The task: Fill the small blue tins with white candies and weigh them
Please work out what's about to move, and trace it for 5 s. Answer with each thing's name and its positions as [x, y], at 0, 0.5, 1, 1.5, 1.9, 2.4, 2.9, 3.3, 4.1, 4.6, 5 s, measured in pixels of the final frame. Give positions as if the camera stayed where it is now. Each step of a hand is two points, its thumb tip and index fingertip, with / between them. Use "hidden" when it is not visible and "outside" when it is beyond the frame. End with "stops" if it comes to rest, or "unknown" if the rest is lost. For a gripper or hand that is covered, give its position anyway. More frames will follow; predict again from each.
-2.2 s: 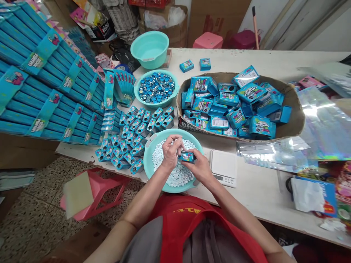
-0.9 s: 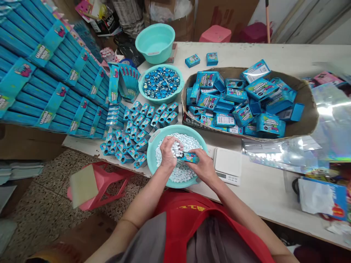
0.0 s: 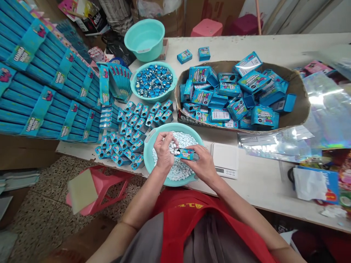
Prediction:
small blue candy tin: [185, 154] [187, 154] [186, 152] [193, 150] [201, 150] [231, 154] [234, 155] stops
small blue candy tin: [202, 97] [202, 97] [202, 97] [202, 97] [202, 97] [202, 96] [221, 138] [197, 173] [181, 156] stops
left hand: [174, 133]/[173, 138] [175, 131]/[175, 139] [173, 129]/[172, 137] [181, 137]/[180, 135] [201, 149]/[201, 136] [194, 109]/[197, 101] [208, 136]/[210, 126] [190, 143]/[189, 140] [168, 137]/[169, 140] [169, 135]/[170, 141] [170, 133]/[173, 142]
right hand: [182, 157]/[184, 150] [185, 157]/[186, 150] [185, 156]/[188, 148] [194, 154]/[197, 146] [201, 152]/[203, 145] [235, 153]/[239, 152] [217, 151]/[228, 134] [191, 180]/[194, 169] [178, 159]/[180, 153] stops

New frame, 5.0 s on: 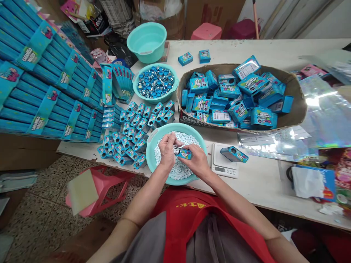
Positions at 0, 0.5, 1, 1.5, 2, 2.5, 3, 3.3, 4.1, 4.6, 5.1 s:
small blue candy tin: [234, 154] [234, 154] [234, 154] [234, 154] [234, 154] [234, 154] [234, 154] [234, 154] [234, 154] [226, 142] [207, 155]
small blue candy tin: [183, 153] [187, 151] [199, 149] [189, 153] [188, 152] [189, 151] [188, 152] [192, 152] [236, 176] [249, 159] [233, 150]
left hand: [174, 131]/[176, 140] [168, 129]/[173, 131] [185, 147]/[182, 148] [178, 136]/[177, 139] [179, 131]/[178, 135] [180, 132]/[179, 136] [182, 129]/[179, 135] [177, 128]/[175, 133] [195, 140]/[194, 136] [232, 146]/[230, 139] [195, 139]/[202, 139]
right hand: [180, 156]/[182, 149] [184, 154]/[187, 147] [195, 151]/[199, 145] [186, 155]/[187, 148] [184, 154]/[186, 148] [184, 154]/[186, 148] [184, 154]/[186, 148] [189, 155]/[192, 149] [236, 177]/[240, 170] [249, 156]/[255, 155] [208, 159]/[211, 152]

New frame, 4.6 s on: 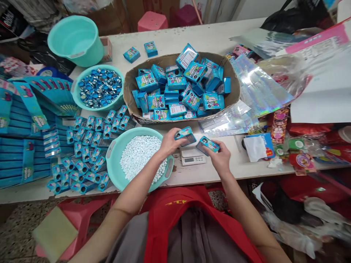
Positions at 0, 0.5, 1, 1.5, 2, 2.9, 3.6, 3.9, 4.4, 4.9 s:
small blue candy tin: [185, 136] [165, 156] [164, 157] [156, 160] [161, 165] [219, 161] [210, 164] [210, 164] [221, 163] [214, 159]
small blue candy tin: [208, 146] [194, 142] stops
left hand: [187, 140]/[184, 134] [143, 147]/[155, 143] [145, 144]/[149, 147] [135, 149]/[136, 148] [150, 152]/[150, 151] [188, 136]/[190, 135] [175, 150]/[178, 150] [187, 140]/[192, 142] [160, 140]/[162, 141] [147, 157]/[147, 154]
right hand: [204, 145]/[210, 142] [163, 163]/[167, 154] [160, 164]/[165, 156] [155, 171]/[160, 159] [162, 175]/[167, 163] [217, 165]/[223, 162] [206, 169]/[213, 165] [206, 169]/[213, 165] [216, 167]/[224, 164] [208, 165]/[217, 160]

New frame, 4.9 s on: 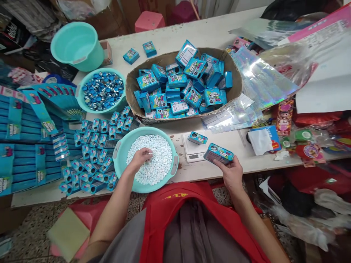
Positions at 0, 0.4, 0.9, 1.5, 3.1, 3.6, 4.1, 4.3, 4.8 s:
small blue candy tin: [219, 154] [219, 155] [228, 158] [227, 157] [196, 141] stops
teal basin of white candies: [145, 159] [145, 159] [145, 159] [145, 159] [145, 159] [145, 159] [145, 159] [145, 159] [156, 159]
left hand: [153, 155]/[152, 153] [168, 144]/[168, 146] [193, 133]/[198, 132] [190, 132]/[193, 130] [61, 185]/[70, 178] [161, 153]/[160, 148] [156, 154]/[159, 153] [153, 152]/[152, 151] [156, 150]/[156, 148]
right hand: [214, 160]/[222, 154] [215, 160]/[223, 155] [226, 160]/[233, 157] [225, 160]/[232, 157] [190, 146]/[197, 141] [206, 151]/[212, 143] [199, 159]/[202, 159] [173, 161]/[175, 161] [182, 163]/[184, 164]

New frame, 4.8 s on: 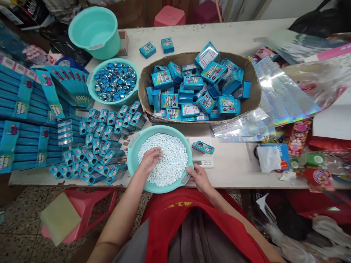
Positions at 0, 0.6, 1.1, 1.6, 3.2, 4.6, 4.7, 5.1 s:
small blue candy tin: [203, 148] [203, 148] [203, 148] [203, 148] [203, 148] [172, 151] [166, 151] [118, 139]
left hand: [161, 151]/[161, 148] [177, 149]/[176, 148] [199, 143]/[206, 144] [203, 139]/[206, 139] [217, 128]/[208, 136] [164, 156]/[170, 144] [157, 155]/[161, 145] [118, 142]/[113, 138]
right hand: [186, 168]/[188, 169] [220, 159]/[221, 160] [218, 163]/[217, 163] [218, 163]/[217, 164] [208, 170]/[210, 170] [169, 156]/[173, 148] [164, 154]/[168, 143] [177, 129]/[180, 125]

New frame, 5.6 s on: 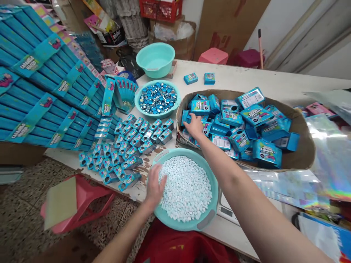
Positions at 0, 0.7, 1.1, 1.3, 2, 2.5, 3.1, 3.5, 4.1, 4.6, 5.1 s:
small blue candy tin: [189, 120] [225, 156] [191, 187] [194, 192] [213, 192] [194, 195] [195, 191] [196, 188] [194, 186] [193, 184] [205, 190]
left hand: [165, 176]/[162, 165] [190, 175]/[193, 169] [187, 192]/[189, 173] [185, 197]/[189, 181] [189, 181]/[186, 184] [184, 181]/[183, 179] [184, 175]/[183, 178] [185, 169]/[184, 177] [183, 164]/[187, 174] [172, 165]/[179, 169] [189, 176]/[186, 177]
right hand: [184, 121]/[191, 114] [233, 160]/[228, 154] [200, 189]/[198, 181] [189, 197]/[194, 188] [212, 199]/[214, 186] [193, 202]/[193, 192] [190, 202]/[192, 190] [190, 197]/[192, 186] [189, 192]/[191, 182] [191, 192]/[193, 180] [202, 196]/[205, 184]

